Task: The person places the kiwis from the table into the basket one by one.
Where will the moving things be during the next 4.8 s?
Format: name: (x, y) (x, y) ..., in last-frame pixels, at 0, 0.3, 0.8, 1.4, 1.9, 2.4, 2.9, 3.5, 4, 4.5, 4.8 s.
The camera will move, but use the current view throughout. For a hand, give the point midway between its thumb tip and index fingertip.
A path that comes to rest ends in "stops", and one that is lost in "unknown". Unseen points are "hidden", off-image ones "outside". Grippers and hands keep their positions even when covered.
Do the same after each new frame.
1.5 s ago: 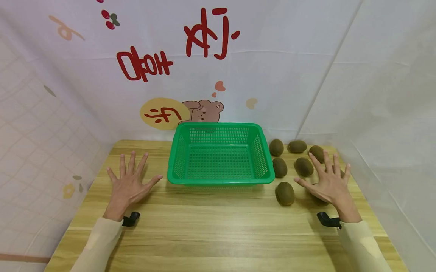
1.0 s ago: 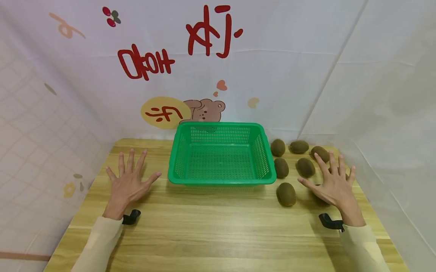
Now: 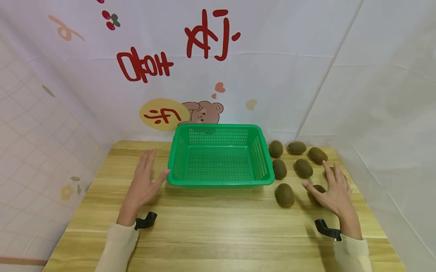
brown kiwi: (317, 194) (317, 194) (317, 194) (318, 195) (316, 193) (315, 188) (309, 185) (301, 178) (299, 171) (279, 161) (269, 158)
left hand: (161, 160) (171, 166) (193, 178) (195, 185) stops
right hand: (318, 173) (319, 177) (319, 184) (317, 192) (316, 190) (316, 186) (310, 184) (302, 177) (299, 170) (279, 160) (267, 156)

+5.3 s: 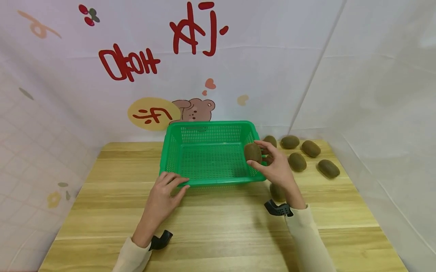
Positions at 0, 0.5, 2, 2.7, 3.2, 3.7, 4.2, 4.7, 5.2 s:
brown kiwi: (253, 153) (235, 164) stops
brown kiwi: (277, 193) (277, 193) (277, 193) (277, 193) (279, 190) (278, 189) (281, 183) (281, 171) (277, 159)
right hand: (253, 152) (254, 153) (282, 170) (280, 185) (280, 189) (280, 188) (282, 182) (282, 171) (279, 158)

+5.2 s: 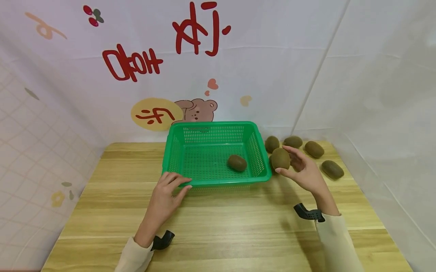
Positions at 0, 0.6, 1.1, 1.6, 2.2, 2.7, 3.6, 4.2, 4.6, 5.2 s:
brown kiwi: (280, 159) (273, 147) (262, 142) (254, 136) (244, 147) stops
right hand: (282, 159) (272, 147) (261, 140) (253, 135) (251, 135) (255, 136) (265, 141) (276, 144) (279, 146) (279, 156)

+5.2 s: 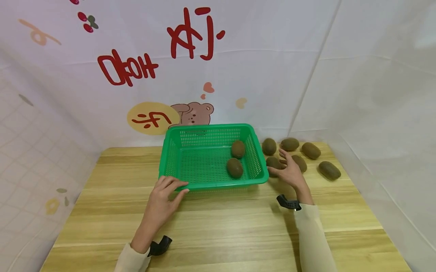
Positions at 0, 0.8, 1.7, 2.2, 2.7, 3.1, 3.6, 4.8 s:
brown kiwi: (274, 166) (274, 164) (277, 151) (269, 152) (257, 154) (246, 165) (233, 176) (233, 176)
right hand: (275, 158) (276, 161) (278, 150) (269, 150) (258, 153) (254, 155) (263, 151) (293, 149)

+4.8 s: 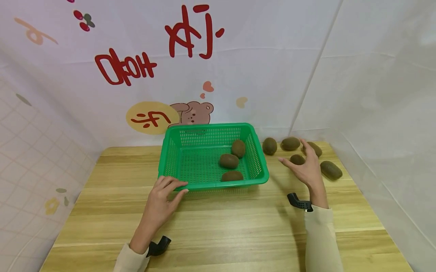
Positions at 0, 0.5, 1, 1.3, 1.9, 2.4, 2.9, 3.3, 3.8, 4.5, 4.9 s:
brown kiwi: (297, 161) (297, 161) (298, 163) (299, 163) (298, 161) (295, 155) (289, 151) (286, 149) (278, 147) (263, 149) (258, 151)
right hand: (294, 148) (298, 154) (301, 159) (301, 162) (300, 160) (296, 155) (291, 150) (287, 148) (279, 147) (264, 149) (258, 151)

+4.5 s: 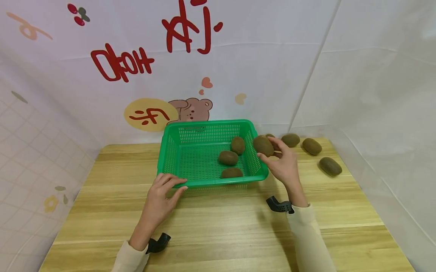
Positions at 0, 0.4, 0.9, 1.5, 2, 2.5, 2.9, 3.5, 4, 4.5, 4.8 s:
brown kiwi: (263, 146) (257, 148) (244, 162) stops
right hand: (264, 146) (258, 148) (257, 149) (268, 144) (286, 142) (305, 141) (319, 143) (331, 152) (334, 160) stops

